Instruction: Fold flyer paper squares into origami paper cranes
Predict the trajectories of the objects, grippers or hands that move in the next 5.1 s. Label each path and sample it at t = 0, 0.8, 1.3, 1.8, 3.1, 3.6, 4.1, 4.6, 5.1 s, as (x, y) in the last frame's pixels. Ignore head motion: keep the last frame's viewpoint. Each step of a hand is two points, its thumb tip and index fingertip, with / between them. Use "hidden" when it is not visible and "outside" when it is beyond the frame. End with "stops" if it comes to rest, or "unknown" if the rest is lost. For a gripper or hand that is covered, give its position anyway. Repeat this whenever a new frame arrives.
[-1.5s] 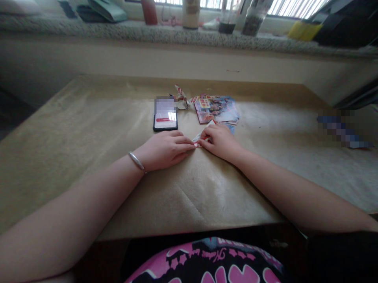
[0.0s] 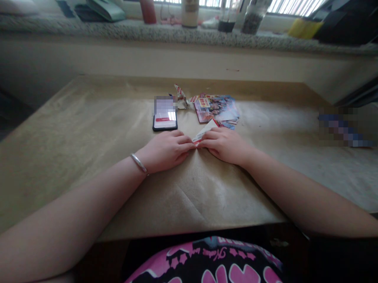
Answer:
left hand: (189, 152)/(196, 148) (190, 152)/(197, 148) (188, 152)/(196, 149) (180, 151)/(191, 151) (179, 150)/(188, 153) (178, 150)/(185, 153) (175, 149)/(182, 152) (180, 150)/(185, 152) (177, 150)/(182, 153)
right hand: (205, 146)/(197, 148) (212, 147)/(204, 149) (218, 146)/(210, 149) (216, 145)/(208, 147) (230, 140)/(224, 147) (238, 139)/(231, 147) (236, 140)/(234, 146) (229, 144)/(221, 148) (236, 141)/(232, 148)

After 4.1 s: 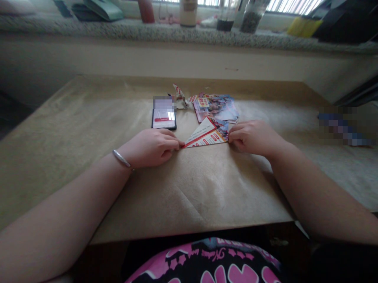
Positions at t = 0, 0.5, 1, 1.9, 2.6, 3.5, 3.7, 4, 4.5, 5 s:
partly folded flyer paper square: (208, 134) (207, 134) (208, 134) (199, 139) (198, 141) (199, 143) (199, 143) (198, 143) stops
left hand: (172, 149)/(180, 152) (177, 149)/(182, 151) (174, 150)/(179, 152) (183, 153)/(188, 148) (184, 160)/(193, 147) (187, 159)/(197, 146) (187, 158)/(200, 145) (188, 157)/(202, 146) (182, 149)/(189, 149) (179, 154)/(193, 141)
right hand: (235, 139)/(232, 145) (227, 143)/(219, 148) (234, 140)/(231, 147) (218, 135)/(206, 130) (216, 133)/(204, 128) (213, 145)/(214, 146) (212, 148)/(205, 142) (212, 147)/(198, 138) (211, 145)/(197, 141) (210, 151)/(199, 146)

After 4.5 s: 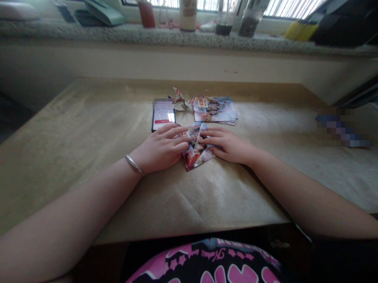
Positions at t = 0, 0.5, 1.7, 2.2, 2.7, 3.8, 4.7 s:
partly folded flyer paper square: (197, 145) (196, 145) (198, 138) (198, 134) (194, 136) (199, 138) (197, 143)
left hand: (183, 151)/(190, 151) (180, 157)/(193, 143) (179, 144)/(179, 144) (177, 142)/(173, 144) (181, 143)/(173, 141) (176, 145)/(176, 148) (178, 148)/(184, 148)
right hand: (212, 148)/(198, 143) (210, 154)/(199, 148) (219, 146)/(216, 149) (211, 140)/(218, 145) (204, 143)/(214, 138) (221, 147)/(224, 148) (217, 152)/(217, 152)

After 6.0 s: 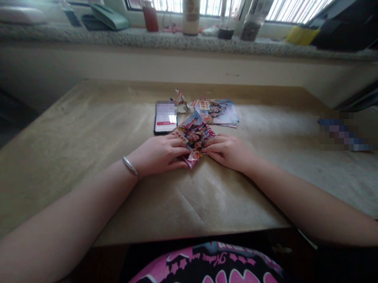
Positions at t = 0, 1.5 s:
left hand: (189, 165)/(191, 154) (186, 146)/(182, 150)
right hand: (207, 153)/(203, 155) (205, 152)/(198, 149)

